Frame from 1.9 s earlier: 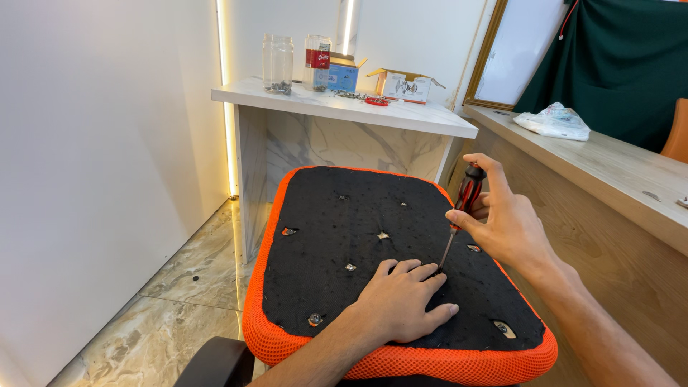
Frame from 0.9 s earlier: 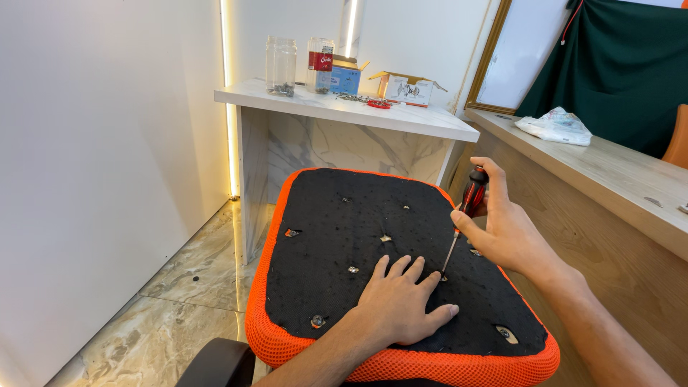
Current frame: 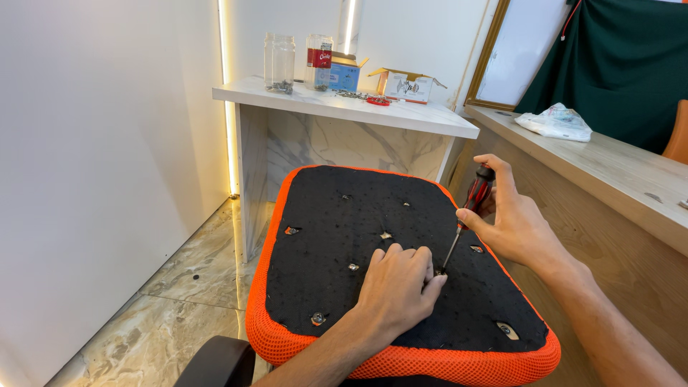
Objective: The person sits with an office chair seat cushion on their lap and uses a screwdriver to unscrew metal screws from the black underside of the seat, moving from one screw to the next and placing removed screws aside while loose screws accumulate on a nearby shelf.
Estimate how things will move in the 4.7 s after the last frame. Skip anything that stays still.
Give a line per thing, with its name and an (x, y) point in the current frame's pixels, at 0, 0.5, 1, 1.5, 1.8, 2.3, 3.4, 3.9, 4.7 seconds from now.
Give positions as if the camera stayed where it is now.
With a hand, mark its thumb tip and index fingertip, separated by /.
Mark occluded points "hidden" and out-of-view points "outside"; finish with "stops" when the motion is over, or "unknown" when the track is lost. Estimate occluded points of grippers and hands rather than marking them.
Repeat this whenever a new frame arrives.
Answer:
left hand: (443, 283)/(426, 283) (424, 290)/(422, 292) (445, 292)/(425, 288) (445, 300)/(424, 294) (426, 294)/(430, 292) (448, 296)/(431, 288) (433, 289)/(430, 279) (437, 288)/(427, 286) (436, 293)/(426, 289)

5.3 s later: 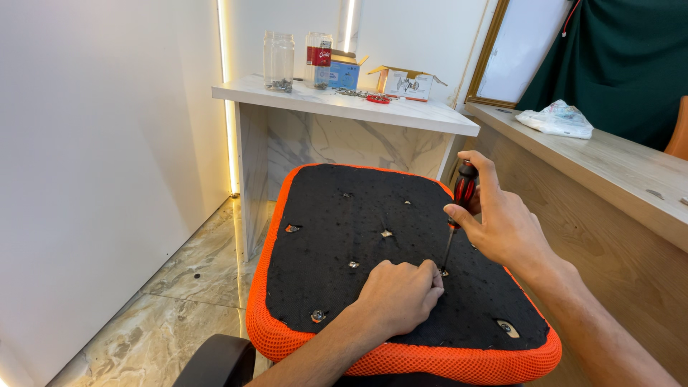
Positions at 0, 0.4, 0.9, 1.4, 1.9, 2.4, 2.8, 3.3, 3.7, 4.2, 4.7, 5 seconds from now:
red and black screwdriver: (459, 205) (462, 206) (467, 207) (466, 208) (468, 207) (466, 205) (473, 207) (467, 206) stops
left hand: (438, 293)/(430, 291) (434, 291)/(423, 286) (431, 294)/(429, 290) (457, 284)/(415, 316) (451, 284)/(419, 312) (452, 296)/(426, 306) (446, 298)/(429, 293) (451, 299)/(429, 297) (454, 301)/(428, 294) (467, 317)/(426, 306) (462, 300)/(421, 312) (462, 299)/(421, 313)
right hand: (445, 208)/(470, 154) (449, 210)/(471, 152) (453, 213)/(479, 155) (451, 212)/(481, 157) (453, 211)/(479, 151) (456, 213)/(480, 151) (463, 214)/(492, 157) (457, 211)/(484, 153) (453, 211)/(479, 152) (453, 211)/(479, 157) (459, 213)/(485, 155) (454, 216)/(481, 159)

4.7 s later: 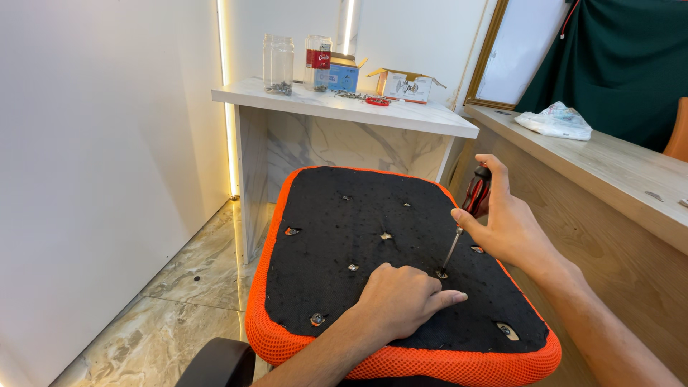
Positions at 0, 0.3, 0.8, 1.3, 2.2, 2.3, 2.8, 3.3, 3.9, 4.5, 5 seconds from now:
left hand: (462, 301)/(422, 314) (463, 300)/(421, 315) (463, 302)/(422, 314) (464, 302)/(422, 314) (464, 303)/(421, 314) (463, 303)/(422, 314) (464, 303)/(422, 315) (457, 294)/(428, 298) (452, 307)/(433, 296) (462, 306)/(427, 308) (454, 302)/(431, 291)

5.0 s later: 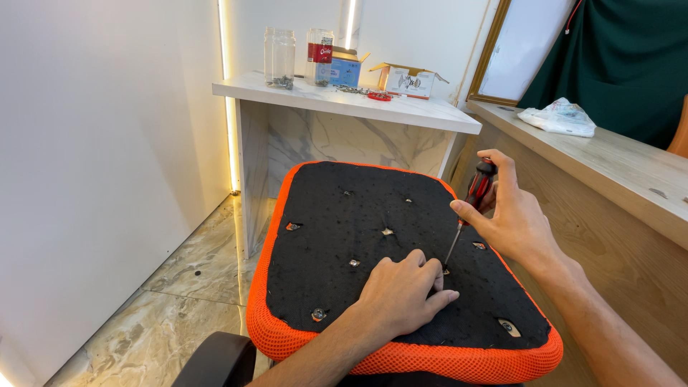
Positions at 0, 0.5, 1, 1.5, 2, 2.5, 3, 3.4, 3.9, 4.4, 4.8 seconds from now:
red and black screwdriver: (470, 204) (470, 205) (469, 204) (467, 204) (469, 205) (471, 212) (476, 210) (475, 208) (467, 206) (468, 207) (507, 181)
left hand: (455, 300)/(433, 288) (454, 298)/(424, 262) (454, 302)/(427, 267) (461, 318)/(437, 275) (461, 321)/(440, 279) stops
right hand: (461, 207)/(489, 155) (463, 202)/(489, 154) (462, 201)/(486, 150) (459, 200)/(482, 150) (458, 207)/(482, 156) (458, 208)/(482, 158) (465, 213)/(489, 158) (467, 214)/(492, 160) (456, 213)/(483, 156) (455, 210)/(482, 150) (505, 178)/(542, 134)

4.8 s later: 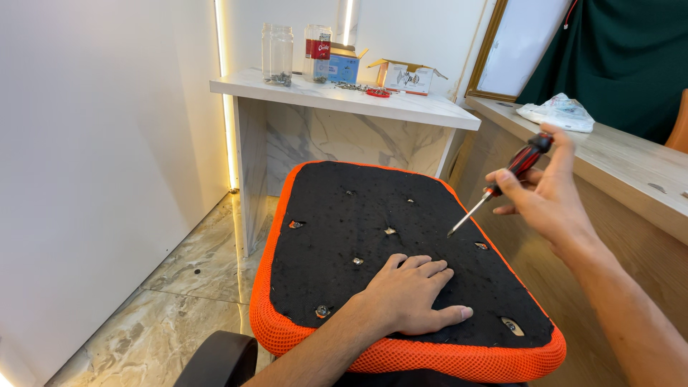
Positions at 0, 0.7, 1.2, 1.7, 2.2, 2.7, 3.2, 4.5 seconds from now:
red and black screwdriver: (507, 177) (490, 245) (476, 232) (463, 227) (466, 229) (466, 229) (472, 227) (465, 224)
left hand: (464, 315)/(443, 274) (461, 309)/(435, 273) (455, 302)/(424, 262) (449, 298)/(419, 253) (448, 299)/(421, 263) (447, 299)/(417, 258) (447, 300)/(418, 265) (448, 299)/(419, 264)
right hand: (505, 174)/(541, 130) (469, 237)/(469, 215) (453, 234)/(441, 244) (440, 244)/(446, 246) (440, 249)/(441, 250) (448, 242)/(446, 247) (451, 240)/(451, 248) (445, 246)/(453, 250)

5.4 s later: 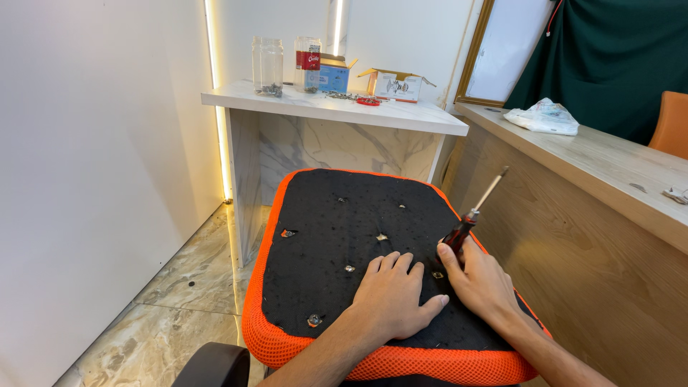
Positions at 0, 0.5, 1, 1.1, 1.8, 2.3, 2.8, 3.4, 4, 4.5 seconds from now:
red and black screwdriver: (464, 226) (459, 228) (482, 227) (462, 230) (465, 224) (461, 230) (470, 229) (490, 222) (459, 224) (465, 222)
left hand: (443, 301)/(415, 270) (443, 302)/(415, 269) (442, 301)/(416, 268) (442, 301)/(415, 269) (444, 302)/(417, 271) (444, 302)/(417, 264) (447, 302)/(421, 267) (447, 303)/(423, 266) (448, 302)/(422, 263) (447, 301)/(414, 254)
right hand: (444, 246)/(450, 249) (442, 249)/(451, 249) (444, 247)/(449, 243) (441, 249)/(447, 245) (446, 245)/(445, 245) (443, 249)/(443, 248) (446, 245)/(443, 249) (460, 235)/(451, 241) (445, 241)/(445, 246) (448, 238)/(451, 245)

